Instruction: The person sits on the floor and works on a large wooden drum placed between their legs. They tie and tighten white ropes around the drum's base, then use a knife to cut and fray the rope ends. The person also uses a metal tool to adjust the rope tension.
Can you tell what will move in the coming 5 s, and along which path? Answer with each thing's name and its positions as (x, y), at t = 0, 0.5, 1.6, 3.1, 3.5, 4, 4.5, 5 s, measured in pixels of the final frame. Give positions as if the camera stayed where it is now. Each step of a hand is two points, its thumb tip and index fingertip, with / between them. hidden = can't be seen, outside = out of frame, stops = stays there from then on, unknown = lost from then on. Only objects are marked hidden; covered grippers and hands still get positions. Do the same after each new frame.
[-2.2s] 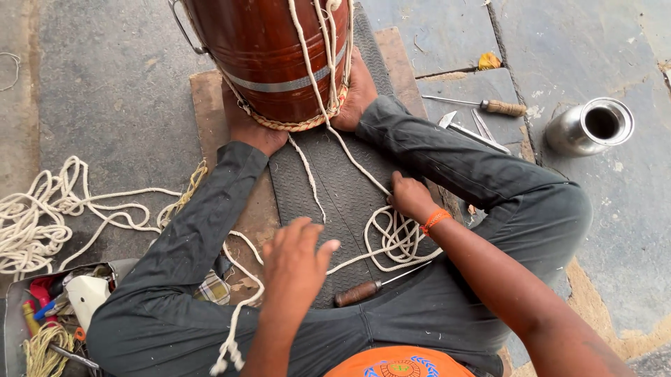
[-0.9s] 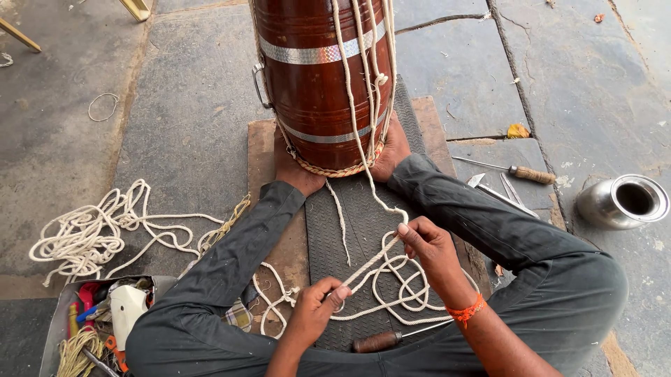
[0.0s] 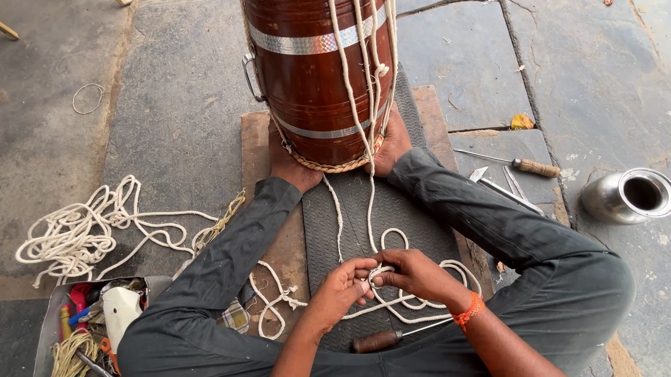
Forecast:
white drum lacing rope: (377, 276) (378, 275) (377, 270) (362, 269) (364, 267) (357, 265) (348, 256) (341, 253)
small metal ring: (376, 276) (383, 277) (380, 271) (418, 255) (418, 255) (418, 255) hidden hidden
left hand: (366, 282)/(374, 265) (374, 278)/(371, 279) (373, 273)/(370, 274) (309, 260)/(305, 256) (311, 255)/(308, 251) (343, 270)/(344, 265) (195, 264)/(198, 260) (194, 204)/(175, 199)
right hand: (374, 282)/(371, 265) (381, 280)/(380, 272) (377, 275)/(375, 267) (364, 106)/(342, 97) (368, 90)/(344, 88) (354, 283)/(343, 251) (394, 253)/(400, 252) (421, 223)/(421, 215)

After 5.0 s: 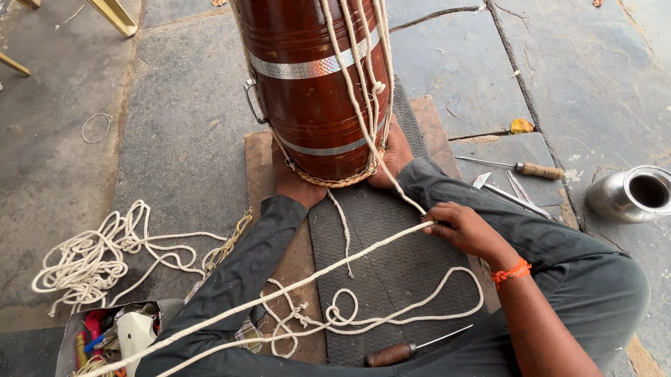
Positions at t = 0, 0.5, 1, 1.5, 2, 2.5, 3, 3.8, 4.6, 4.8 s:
white drum lacing rope: (346, 267) (358, 295) (366, 289) (356, 287) (365, 262) (367, 287) (375, 276) (372, 262) (356, 273) (357, 274)
small metal ring: hidden hidden hidden hidden hidden hidden hidden (398, 246) (400, 230) (400, 230)
left hand: (200, 226)/(181, 221) (370, 232)/(359, 225) (378, 306)/(380, 311) (346, 298)/(340, 300) (336, 289)/(330, 289) (373, 271)/(374, 264) (372, 287)/(366, 270) (359, 266)/(358, 261) (323, 261)/(320, 253) (319, 261)/(316, 252)
right hand: (424, 234)/(424, 225) (368, 333)/(363, 323) (397, 222)/(391, 238) (375, 300)/(373, 283) (423, 252)/(431, 258) (381, 300)/(374, 264) (388, 272)/(388, 264) (406, 240)/(410, 239) (390, 279)/(381, 268) (372, 355)/(369, 344)

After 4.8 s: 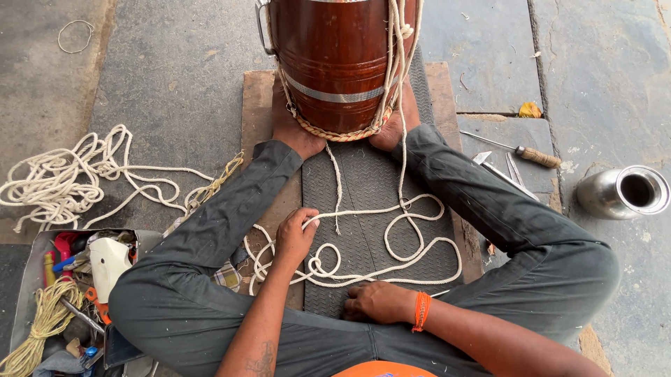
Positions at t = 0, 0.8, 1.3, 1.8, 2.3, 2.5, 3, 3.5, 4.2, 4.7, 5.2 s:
white drum lacing rope: (351, 241) (354, 235) (358, 240) (365, 228) (354, 229) (344, 235) (343, 232) (337, 240) (378, 214) (349, 216) (323, 219)
small metal ring: hidden hidden hidden hidden (335, 229) (339, 226) (349, 221) (357, 221) hidden hidden hidden
left hand: (316, 222)/(314, 213) (310, 214)/(309, 202) (298, 217)/(299, 205) (302, 214)/(307, 204) (313, 222)/(312, 210) (333, 228)/(336, 219) (337, 230)/(340, 231) (281, 234)/(281, 226) (351, 147)/(358, 118) (286, 244)/(291, 237) (238, 202)/(243, 189)
right hand: (355, 318)/(353, 308) (351, 313)/(348, 297) (364, 307)/(350, 290) (296, 261)/(294, 252) (343, 224)/(337, 231) (343, 223)/(337, 226) (353, 221)/(349, 217) (359, 222)/(358, 219) (329, 246)/(314, 231) (363, 224)/(362, 230) (306, 300)/(296, 282)

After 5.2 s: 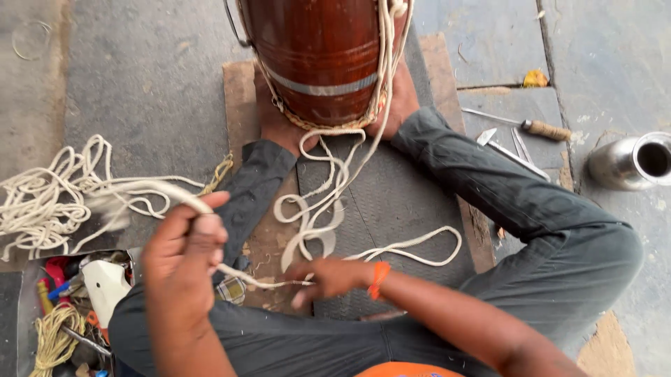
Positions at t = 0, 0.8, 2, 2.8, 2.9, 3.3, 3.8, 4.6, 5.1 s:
white drum lacing rope: (315, 215) (311, 226) (307, 203) (327, 202) (326, 201) (312, 209) (301, 204) (301, 207) (300, 209)
left hand: (208, 218)/(213, 198) (328, 249)/(330, 238) (359, 233)/(361, 235) (348, 221)/(352, 215) (353, 218)/(356, 211) (370, 203)/(369, 201) (371, 199)/(372, 194) (384, 206)/(382, 209) (379, 197)/(380, 198)
right hand: (305, 297)/(294, 277) (365, 238)/(358, 205) (382, 217)/(379, 212) (506, 132)/(507, 129) (534, 132)/(539, 131) (528, 173)/(526, 166) (468, 157)/(468, 146) (396, 209)/(395, 191) (391, 220)/(391, 228)

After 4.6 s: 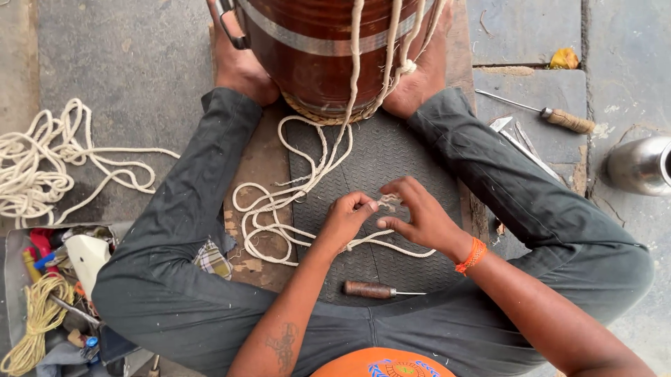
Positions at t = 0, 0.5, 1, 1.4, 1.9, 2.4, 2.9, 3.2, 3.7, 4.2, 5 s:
white drum lacing rope: (294, 209) (292, 209) (300, 204) (305, 200) (306, 198) (297, 200) (303, 198) (299, 198) (305, 192) (305, 192) (297, 195)
flat steel knife: (525, 139) (525, 139) (525, 139) (525, 139) (525, 139) (544, 151) (563, 163) (575, 170) (592, 109) (647, 61) (384, 180)
small metal hammer: (521, 148) (521, 148) (521, 148) (521, 148) (521, 148) (521, 148) (521, 148) (519, 135) (539, 122) (561, 109) hidden
left hand: (379, 208)/(378, 210) (375, 200)/(375, 199) (381, 208)/(379, 207) (383, 207)/(382, 205) (365, 186)/(366, 185) (366, 182)/(364, 173) (366, 178)/(364, 174) (363, 177)/(360, 169) (366, 178)/(364, 169) (368, 179)/(366, 171) (365, 175)/(361, 171)
right hand: (391, 216)/(391, 197) (386, 221)/(385, 229) (386, 209)/(385, 201) (394, 211)/(393, 207) (550, 144)/(556, 137) (547, 165)/(537, 159) (551, 165)/(538, 160) (561, 162)/(556, 158) (590, 129)/(597, 125) (607, 84)/(613, 83) (409, 201)/(415, 197)

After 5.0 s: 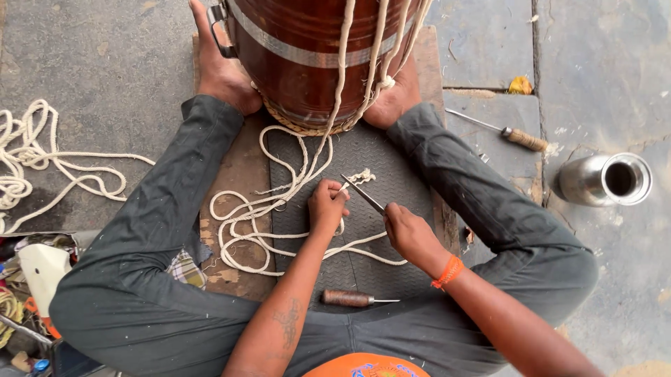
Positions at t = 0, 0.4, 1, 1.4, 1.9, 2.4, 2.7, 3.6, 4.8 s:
flat steel knife: (366, 197) (362, 205) (389, 177) (406, 181) (370, 208) (389, 219) (397, 197) (390, 199) (368, 212)
left hand: (344, 192)/(340, 188) (352, 197)/(349, 208) (345, 250)/(343, 248) (263, 221)/(262, 217) (355, 201)/(351, 208) (392, 206)/(391, 203) (357, 196)/(354, 196) (356, 198)/(354, 199) (360, 208)/(356, 210)
right hand: (387, 219)/(393, 216) (390, 224)/(392, 221) (399, 205)/(409, 208) (410, 203)/(419, 207) (393, 231)/(394, 228) (392, 231)/(398, 227) (407, 223)/(414, 221) (400, 227)/(408, 224) (389, 239)/(390, 233)

